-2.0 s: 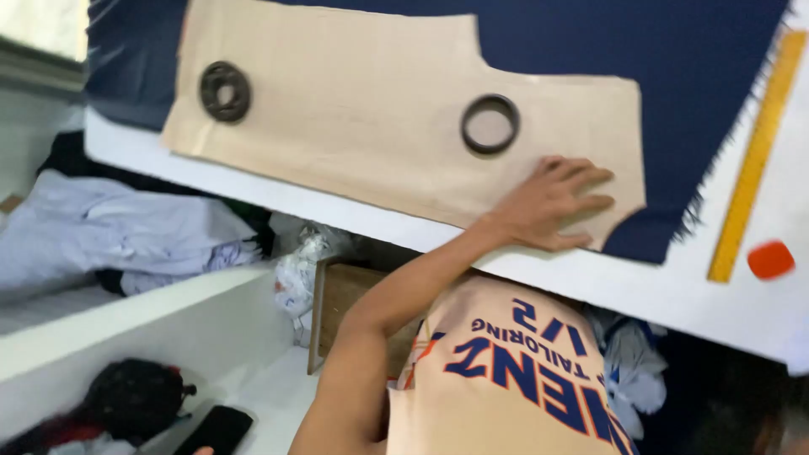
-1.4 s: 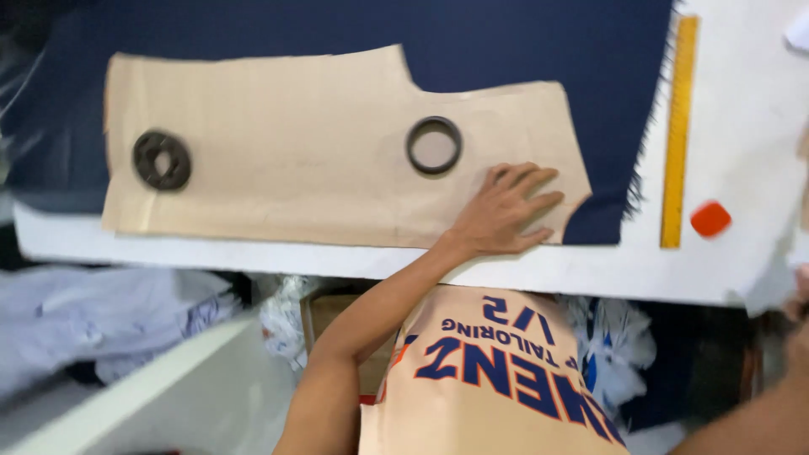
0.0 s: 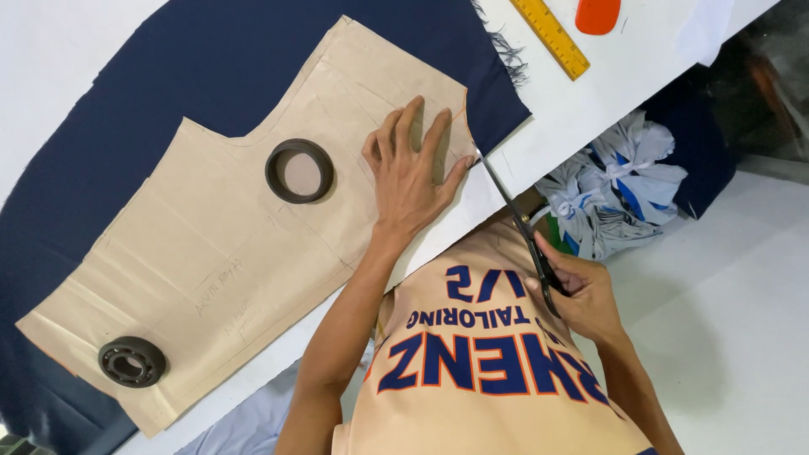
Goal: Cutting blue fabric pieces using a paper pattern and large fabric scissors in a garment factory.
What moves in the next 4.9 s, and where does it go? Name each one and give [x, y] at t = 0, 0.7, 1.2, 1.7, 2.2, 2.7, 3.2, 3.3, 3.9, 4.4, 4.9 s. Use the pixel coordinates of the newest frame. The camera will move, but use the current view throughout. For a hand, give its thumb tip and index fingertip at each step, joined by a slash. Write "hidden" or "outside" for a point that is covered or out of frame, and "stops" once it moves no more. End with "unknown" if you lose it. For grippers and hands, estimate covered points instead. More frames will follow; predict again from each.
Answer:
large black fabric scissors: [526, 227] [522, 222] [516, 215] [513, 210] [499, 207] [485, 204] [474, 193] [472, 192] [459, 183] [456, 172] [456, 166]
left hand: [470, 156]/[447, 114] [472, 158]/[452, 111] [473, 156]/[458, 112] [472, 153]/[458, 113] [468, 152]/[458, 111] [457, 151]/[457, 112] [452, 152]/[457, 112] [451, 152]/[457, 112] [439, 160]/[456, 112] [433, 165]/[456, 112] [435, 157]/[457, 114]
right hand: [525, 282]/[537, 230] [523, 281]/[535, 229] [518, 278]/[531, 227] [512, 274]/[525, 225] [492, 272]/[510, 222] [468, 267]/[494, 221] [452, 251]/[482, 208] [450, 251]/[479, 208] [431, 240]/[465, 204] [429, 230]/[459, 194] [429, 224]/[458, 189]

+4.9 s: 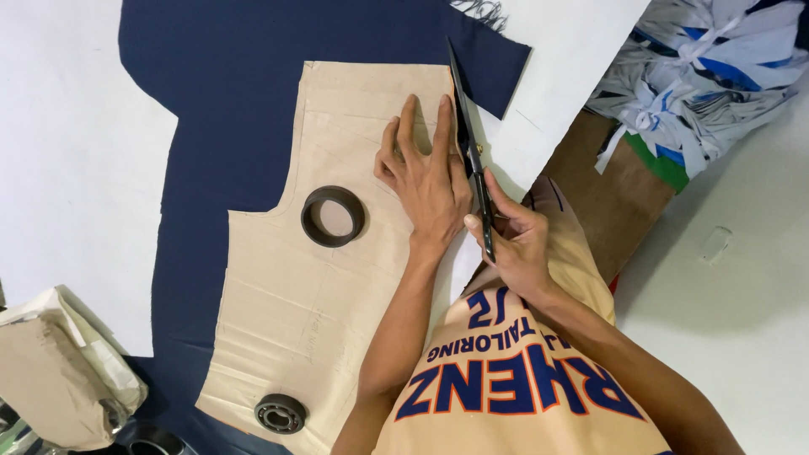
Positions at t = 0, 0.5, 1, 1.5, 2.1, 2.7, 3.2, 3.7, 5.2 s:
large black fabric scissors: [471, 152] [507, 146] [586, 90] [580, 56] [570, 53] [549, 50] [540, 55] [529, 54] [474, 55]
left hand: [448, 151]/[449, 100] [450, 151]/[446, 102] [403, 120]/[347, 103] [423, 94]/[339, 81] [427, 90]/[336, 75] [428, 89]/[335, 74] [432, 86]/[334, 71] stops
right hand: [468, 222]/[485, 174] [528, 217]/[530, 171] [672, 125]/[624, 79] [681, 64]/[614, 37] [666, 69]/[607, 32] [635, 74]/[583, 35] [622, 79]/[570, 40] [605, 82]/[555, 40] [542, 87]/[502, 45]

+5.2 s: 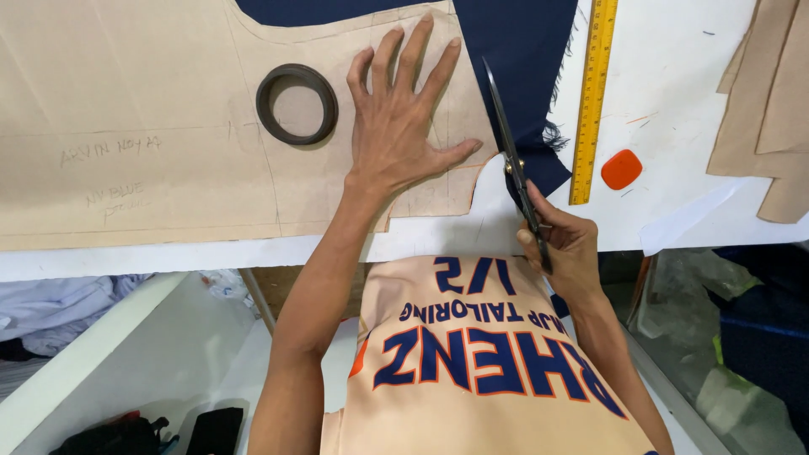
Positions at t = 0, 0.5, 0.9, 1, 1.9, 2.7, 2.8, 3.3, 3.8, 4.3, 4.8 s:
large black fabric scissors: [514, 167] [510, 155] [507, 141] [507, 141] [500, 116] [499, 113] [501, 115] [654, 149] [711, 160] [709, 144] [708, 127]
yellow ruler: [593, 86] [593, 86] [593, 86] [593, 86] [593, 86] [593, 86] [593, 86] [593, 86] [664, 18] [672, 15] [672, 15]
left hand: [480, 143]/[458, 42] [482, 144]/[458, 43] [480, 143]/[459, 41] [481, 143]/[456, 40] [481, 142]/[452, 37] [480, 144]/[452, 39] [480, 143]/[452, 37] [540, 131]/[527, 60] [632, 87]/[646, 33] outside outside
right hand: [516, 233]/[528, 184] [513, 221]/[523, 170] [510, 211]/[522, 156] [510, 210]/[521, 157] [506, 187]/[513, 134] [503, 183]/[514, 130] [507, 188]/[516, 133] [640, 219]/[664, 165] [696, 222]/[721, 168] [664, 197]/[714, 161] [665, 174]/[712, 142]

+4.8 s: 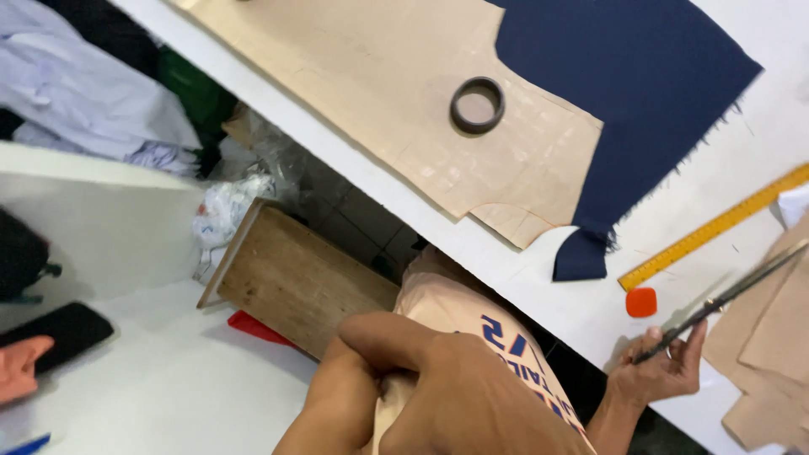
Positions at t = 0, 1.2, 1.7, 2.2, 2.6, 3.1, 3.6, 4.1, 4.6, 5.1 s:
large black fabric scissors: [710, 307] [695, 297] [699, 300] [728, 267] [738, 257] [732, 226] [723, 220] [713, 216] stops
left hand: [492, 339]/[553, 306] [751, 355]/[682, 426] [548, 269]/[575, 247] [564, 206]/[561, 188] [619, 202]/[617, 181] [606, 206]/[609, 183] [607, 201]/[608, 180] [613, 192]/[611, 176] [610, 197]/[612, 175] [608, 198]/[611, 176]
right hand: [666, 328]/[709, 321] [630, 309]/[686, 313] [644, 321]/[692, 324] [722, 332]/[739, 293] [778, 320]/[757, 277] [798, 271]/[759, 241] [781, 266]/[749, 228] [773, 257]/[741, 226] [771, 248]/[733, 215] [772, 251]/[735, 222]

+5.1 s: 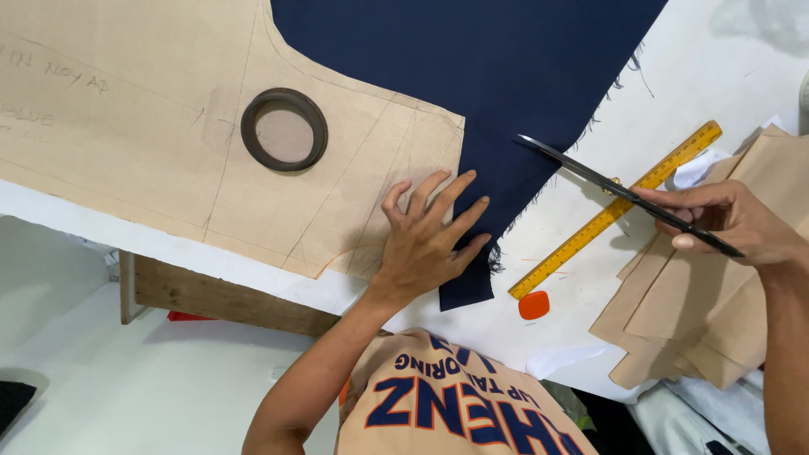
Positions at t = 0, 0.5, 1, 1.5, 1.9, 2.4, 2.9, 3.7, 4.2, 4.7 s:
large black fabric scissors: [613, 187] [615, 183] [616, 184] [613, 182] [614, 183] [614, 183] [615, 183] [660, 208] [648, 278] [635, 283]
left hand: [487, 229]/[486, 204] [483, 231]/[482, 206] [486, 231]/[484, 203] [482, 241]/[485, 206] [474, 200]/[455, 179] [449, 187]/[442, 173] [334, 184]/[312, 165] [408, 187]/[408, 173] [464, 202]/[471, 172] [450, 247]/[451, 237]
right hand: [668, 243]/[636, 195] [665, 237]/[642, 181] [667, 239]/[639, 184] [664, 238]/[638, 185] [666, 238]/[635, 183] [665, 238]/[636, 183] [666, 236]/[636, 182] [715, 286]/[682, 217] [604, 317]/[656, 301] [595, 331]/[643, 301]

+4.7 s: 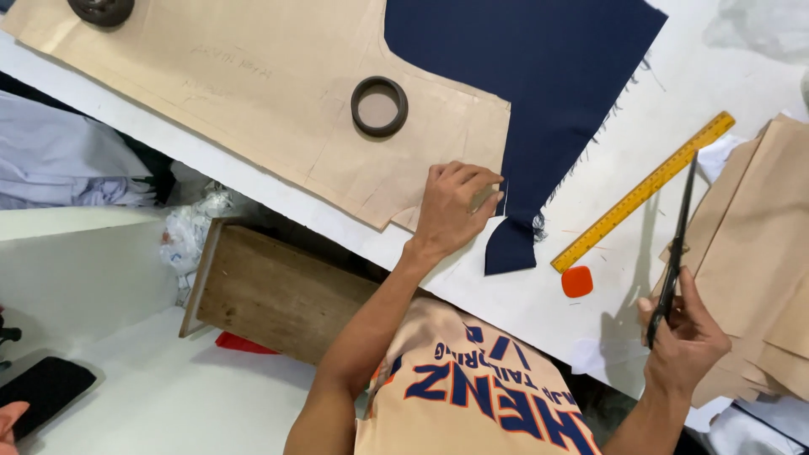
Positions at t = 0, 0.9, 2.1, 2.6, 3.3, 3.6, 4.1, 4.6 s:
large black fabric scissors: [676, 249] [667, 234] [653, 167] [644, 160] [639, 161] [628, 148] [622, 147] [614, 144]
left hand: [500, 193]/[501, 184] [506, 146]/[509, 112] [527, 177]/[506, 114] [531, 174]/[505, 115] [532, 165]/[505, 113] [532, 163]/[505, 112] stops
right hand: [642, 300]/[689, 271] [708, 300]/[695, 249] [718, 203]/[679, 169] [707, 195]/[667, 161] [703, 196]/[667, 161] [691, 183]/[652, 148] [686, 184]/[651, 147] [673, 178]/[640, 142]

